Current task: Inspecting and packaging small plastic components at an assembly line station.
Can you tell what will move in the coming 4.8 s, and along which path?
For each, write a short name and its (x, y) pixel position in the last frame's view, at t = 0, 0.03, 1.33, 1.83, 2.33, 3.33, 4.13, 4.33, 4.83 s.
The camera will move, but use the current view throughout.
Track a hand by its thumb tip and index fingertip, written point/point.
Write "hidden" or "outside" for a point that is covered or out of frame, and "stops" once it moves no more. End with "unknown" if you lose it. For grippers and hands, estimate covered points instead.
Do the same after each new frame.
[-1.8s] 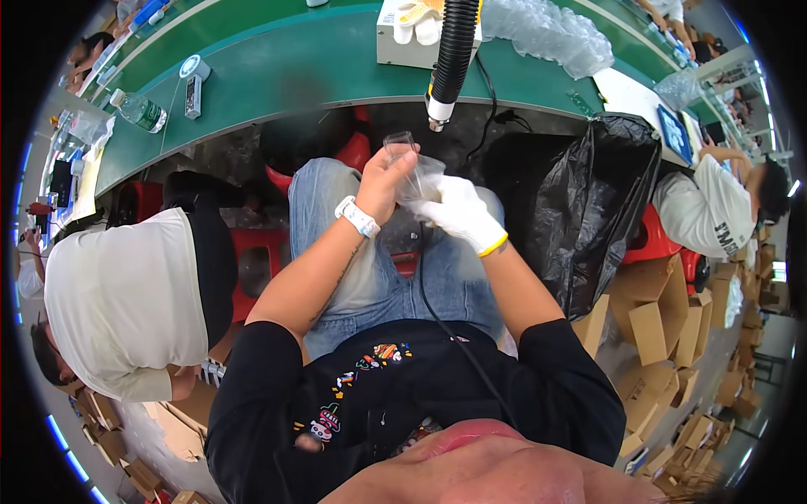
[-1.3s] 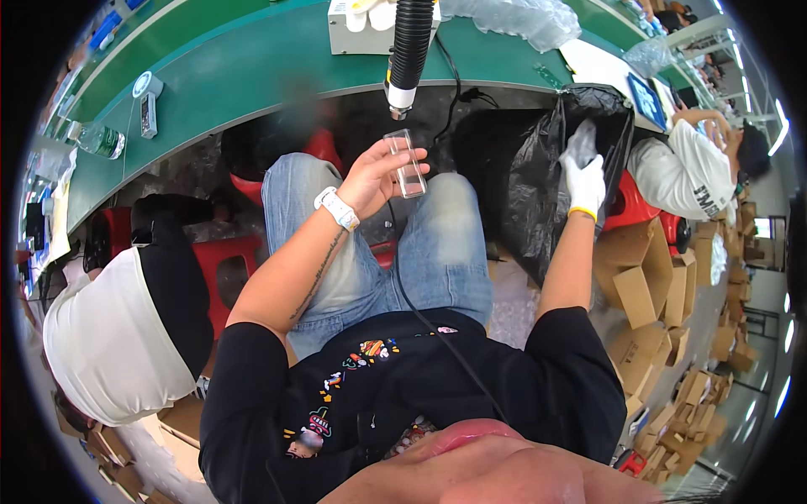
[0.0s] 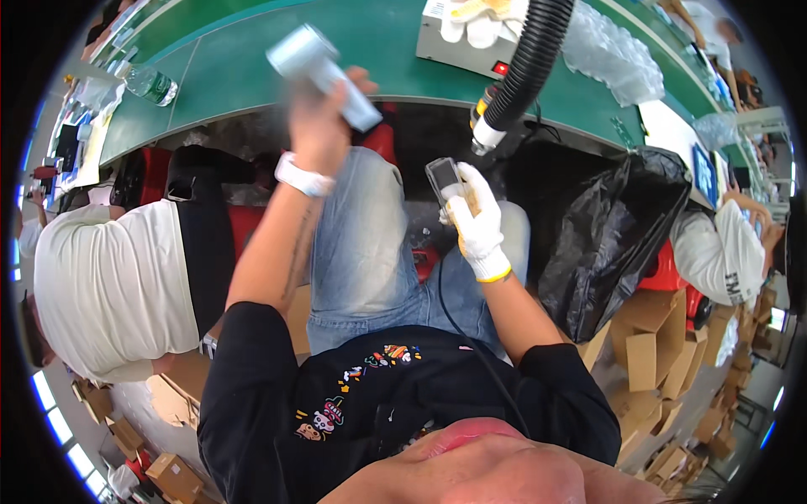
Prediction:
clear rectangular plastic cover: (448, 186) (450, 188) (455, 213) (453, 290) (457, 216) hidden hidden hidden hidden
light blue handheld fan: (320, 73) (353, 91) (431, 172) (432, 290) (425, 208) outside (633, 18) stops
left hand: (340, 82)/(330, 64) (364, 93)/(355, 74) (408, 150)/(409, 118) (439, 304)/(443, 292) (429, 229)/(433, 189) outside (337, 9)/outside (343, 9)/outside (345, 8)/outside
right hand: (448, 204)/(461, 168) (450, 205)/(462, 169) (459, 205)/(449, 176) (441, 302)/(431, 276) (473, 226)/(473, 180) (559, 90)/(563, 100) stops

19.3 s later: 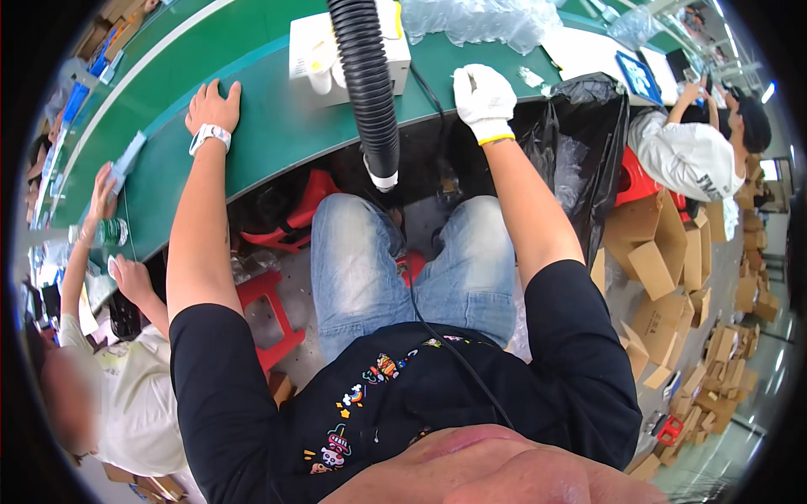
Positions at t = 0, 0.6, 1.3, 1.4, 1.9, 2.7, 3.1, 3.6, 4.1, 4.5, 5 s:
bunch of bagged clear plastic covers: hidden hidden hidden hidden hidden hidden hidden (563, 295) (624, 227) (500, 61) (444, 14)
left hand: (235, 84)/(212, 80) (211, 94)/(202, 84) (184, 115)/(171, 111) (181, 115)/(167, 109) (169, 122)/(157, 120) (166, 123)/(161, 110) (165, 125)/(167, 105) (170, 126)/(165, 118) (260, 90)/(244, 79) (280, 89)/(256, 78) unknown
right hand: (459, 70)/(464, 74) (532, 168)/(525, 147) (532, 307)/(534, 307) (542, 292)/(544, 292) (545, 292)/(544, 299) (544, 285)/(548, 288) (542, 290)/(540, 293) (569, 300)/(566, 298) (639, 245)/(637, 240) (517, 62)/(520, 55) (446, 23)/(445, 23)

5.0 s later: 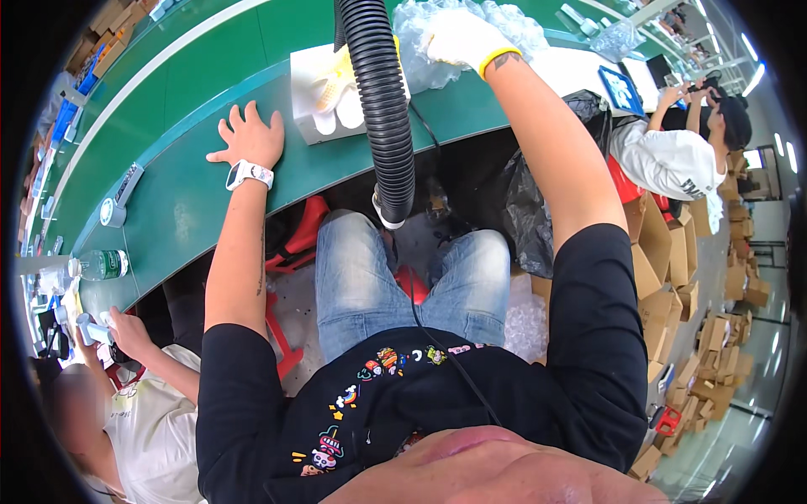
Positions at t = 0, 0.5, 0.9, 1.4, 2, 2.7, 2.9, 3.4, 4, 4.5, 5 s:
bunch of bagged clear plastic covers: hidden hidden hidden hidden hidden hidden (515, 315) (527, 305) (578, 295) (547, 131) (499, 63)
right hand: (438, 47)/(436, 46) (441, 33)/(447, 26) (596, 129)/(588, 118) (531, 326)/(533, 322) (524, 304)/(529, 297) (514, 316)/(528, 297) (511, 315)/(527, 299) (520, 305)/(542, 294) (583, 302)/(599, 290) (567, 135)/(574, 104) (470, 64)/(498, 5)

